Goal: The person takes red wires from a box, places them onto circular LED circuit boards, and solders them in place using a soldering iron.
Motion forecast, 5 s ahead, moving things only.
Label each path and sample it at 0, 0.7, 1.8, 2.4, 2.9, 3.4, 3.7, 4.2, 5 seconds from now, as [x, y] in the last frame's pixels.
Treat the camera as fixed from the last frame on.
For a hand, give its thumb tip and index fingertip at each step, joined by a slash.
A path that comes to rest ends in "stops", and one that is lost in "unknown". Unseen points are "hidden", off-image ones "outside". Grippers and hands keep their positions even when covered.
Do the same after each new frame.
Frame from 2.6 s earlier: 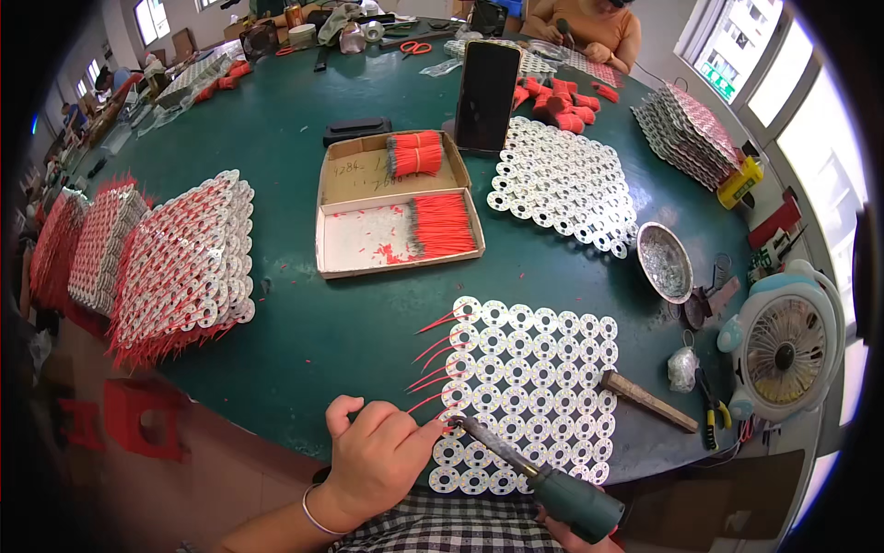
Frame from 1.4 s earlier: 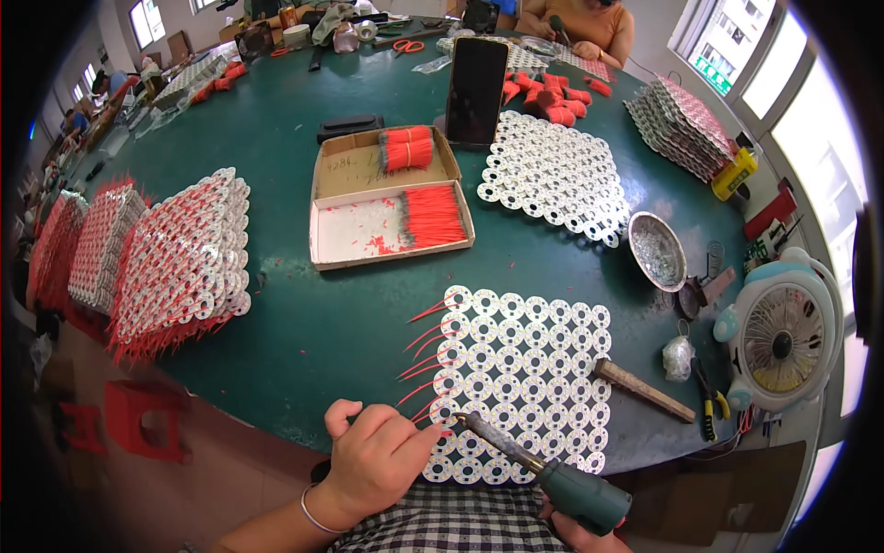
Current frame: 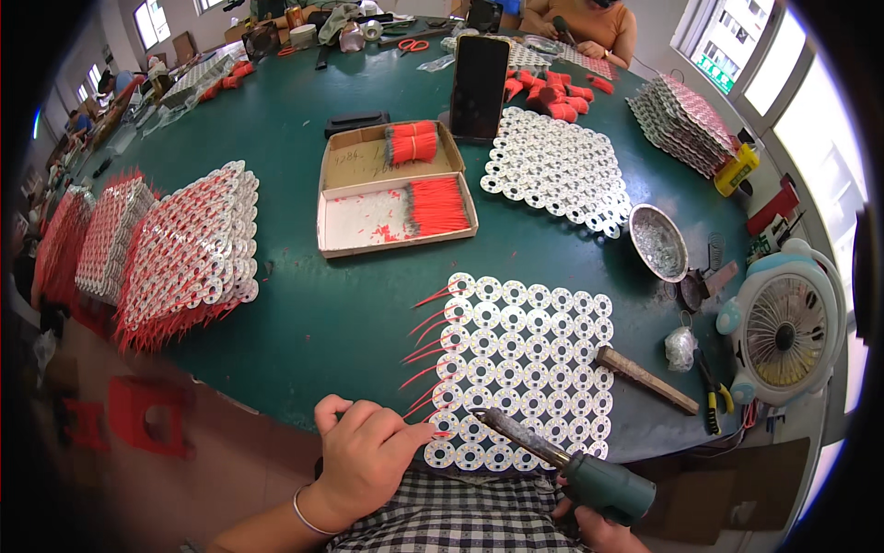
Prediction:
green soldering gun: [583, 474] [562, 483] hidden [563, 490] [581, 486] [563, 494] [557, 501] [584, 499] [583, 500]
small bunch of red wires: [438, 434] [436, 428] [441, 439] [443, 438] [436, 446] [432, 449] [431, 450] [427, 456] [427, 458]
left hand: [413, 439]/[428, 433] [420, 442]/[433, 433] [422, 451]/[435, 447] [432, 450]/[438, 444] [425, 454]/[434, 447] [419, 462]/[425, 457] [420, 463]/[426, 457] [419, 468]/[429, 465] [420, 471]/[426, 468]

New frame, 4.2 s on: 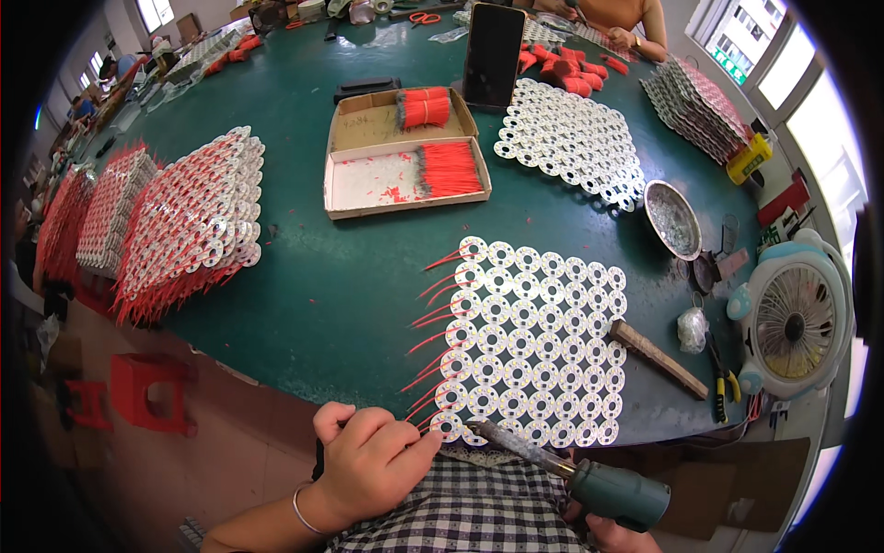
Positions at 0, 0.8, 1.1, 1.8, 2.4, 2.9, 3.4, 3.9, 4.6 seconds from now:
green soldering gun: [590, 482] [590, 483] [662, 426] [679, 292] [597, 329] [592, 328] [594, 327] [664, 314] [665, 311]
small bunch of red wires: [431, 431] [431, 433] [427, 437] [481, 272] [479, 269] [484, 268] [482, 268] hidden hidden
left hand: [422, 444]/[432, 440] [423, 447]/[430, 444] [418, 447]/[428, 442] [472, 279]/[476, 271] [469, 277]/[468, 276] [469, 276]/[468, 275] [469, 277]/[467, 275] [466, 245]/[463, 236] [449, 182]/[449, 179]
right hand: [562, 517]/[575, 478] [582, 516]/[583, 474] [659, 471]/[652, 421] [676, 337]/[661, 299] [597, 366]/[598, 348] [595, 364]/[595, 345] [597, 364]/[596, 344] [666, 357]/[660, 324] [663, 353]/[662, 311]

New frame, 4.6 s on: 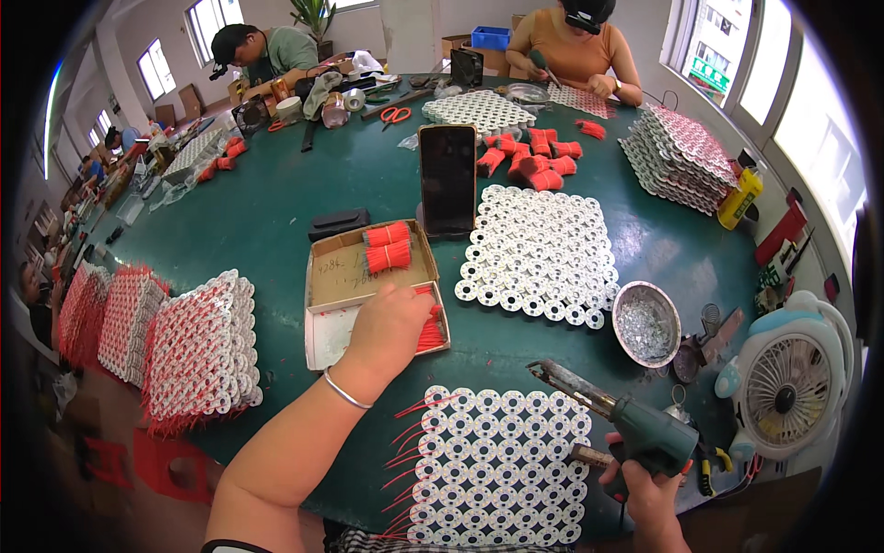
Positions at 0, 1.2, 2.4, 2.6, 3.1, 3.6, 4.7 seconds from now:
green soldering gun: [633, 422] [508, 401] [576, 461] [565, 463] [563, 461] [577, 473] [573, 482]
small bunch of red wires: [430, 315] [515, 503] [464, 421] [463, 421] [465, 420] [456, 432] [451, 437]
left hand: [421, 316]/[421, 313] [509, 511]/[519, 505] [450, 426]/[455, 421] [449, 425]/[455, 420] [450, 424]/[455, 420] [441, 439]/[447, 432] [435, 439]/[445, 431]
right hand: [626, 464]/[632, 419] [506, 450]/[517, 401] [570, 489]/[570, 470] [564, 492]/[568, 473] [562, 492]/[566, 472] [568, 506]/[568, 485] [562, 514]/[564, 498]

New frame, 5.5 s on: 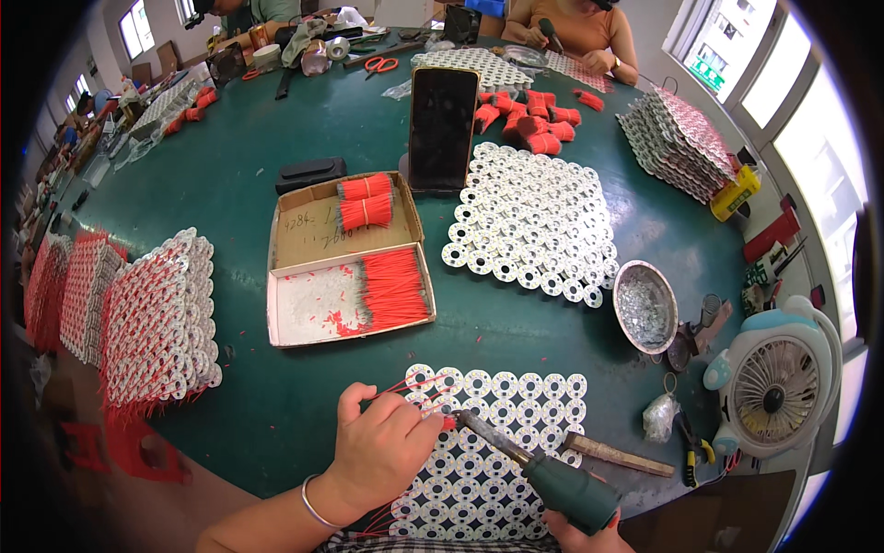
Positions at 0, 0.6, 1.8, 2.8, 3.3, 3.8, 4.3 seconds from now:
green soldering gun: [548, 478] [552, 494] [557, 503] [576, 513] [548, 522] [541, 523] [561, 522]
small bunch of red wires: [445, 423] [436, 440] [445, 448] [436, 464] [435, 467] [437, 466] [444, 482]
left hand: [429, 431]/[435, 423] [415, 448]/[427, 440] [428, 453]/[436, 448] [416, 462]/[428, 459] [419, 472]/[428, 464] [416, 471]/[428, 463] [420, 485]/[431, 479]
right hand: [544, 509]/[550, 486] [540, 524]/[544, 504] [542, 530]/[551, 505] [550, 544]/[548, 519] [516, 550]/[528, 521] [518, 548]/[533, 516] [527, 551]/[538, 523]

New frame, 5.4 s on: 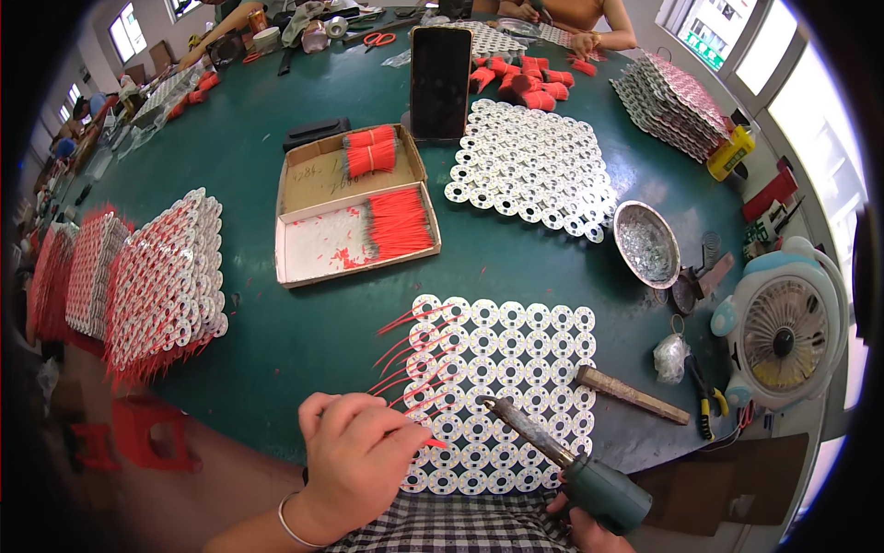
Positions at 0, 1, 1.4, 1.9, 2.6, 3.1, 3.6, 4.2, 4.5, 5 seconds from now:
green soldering gun: [586, 478] [548, 492] [628, 463] [562, 498] [574, 497] [558, 501] [555, 505] [582, 512] [568, 513] [557, 509]
small bunch of red wires: [434, 442] [443, 436] [429, 446] [447, 445] [447, 442] [438, 456] [439, 455] [442, 468] stops
left hand: [413, 441]/[425, 433] [424, 442]/[433, 430] [411, 450]/[425, 440] [433, 452]/[440, 443] [433, 450]/[437, 443] [422, 464]/[430, 455] [420, 465]/[430, 455] [415, 476]/[433, 471] [425, 474]/[438, 470] [436, 472]/[438, 469]
right hand: [545, 509]/[547, 489] [537, 511]/[540, 487] [597, 501]/[586, 466] [552, 516]/[559, 483] [545, 515]/[548, 491] [548, 521]/[550, 495] [537, 522]/[543, 493] [562, 523]/[562, 500] [554, 531]/[557, 504] [548, 531]/[560, 497]

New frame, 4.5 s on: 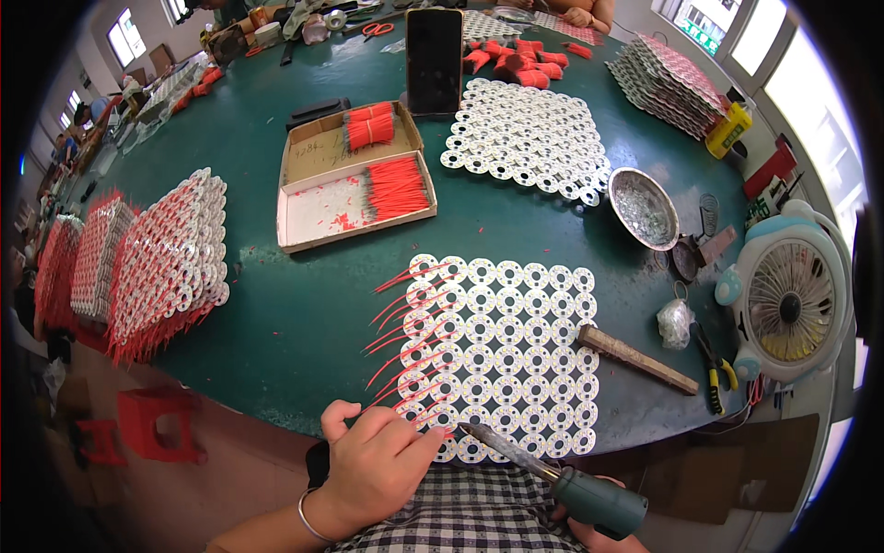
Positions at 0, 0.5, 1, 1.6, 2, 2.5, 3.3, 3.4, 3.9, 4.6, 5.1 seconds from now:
green soldering gun: [575, 491] [563, 486] [583, 485] [563, 493] [570, 494] [575, 500] [659, 406] [654, 392] [632, 320] [580, 343] [603, 343]
small bunch of red wires: [443, 435] [446, 431] [441, 438] [435, 447] [433, 449] [444, 456] [386, 445] [385, 420] [469, 291] stops
left hand: [424, 444]/[438, 438] [436, 441]/[437, 438] [424, 446]/[435, 440] [421, 461]/[429, 452] [422, 460]/[429, 452] [427, 467]/[433, 460] [376, 449]/[378, 446] [378, 427]/[379, 421] [451, 303]/[464, 295] stops
right hand: [560, 511]/[563, 481] [554, 511]/[566, 474] [566, 503]/[565, 482] [555, 518]/[560, 484] [554, 521]/[563, 483] [564, 526]/[570, 491] [656, 450]/[649, 412] [644, 437]/[639, 403] [633, 366]/[618, 332] [587, 384]/[588, 353] [597, 382]/[594, 356]

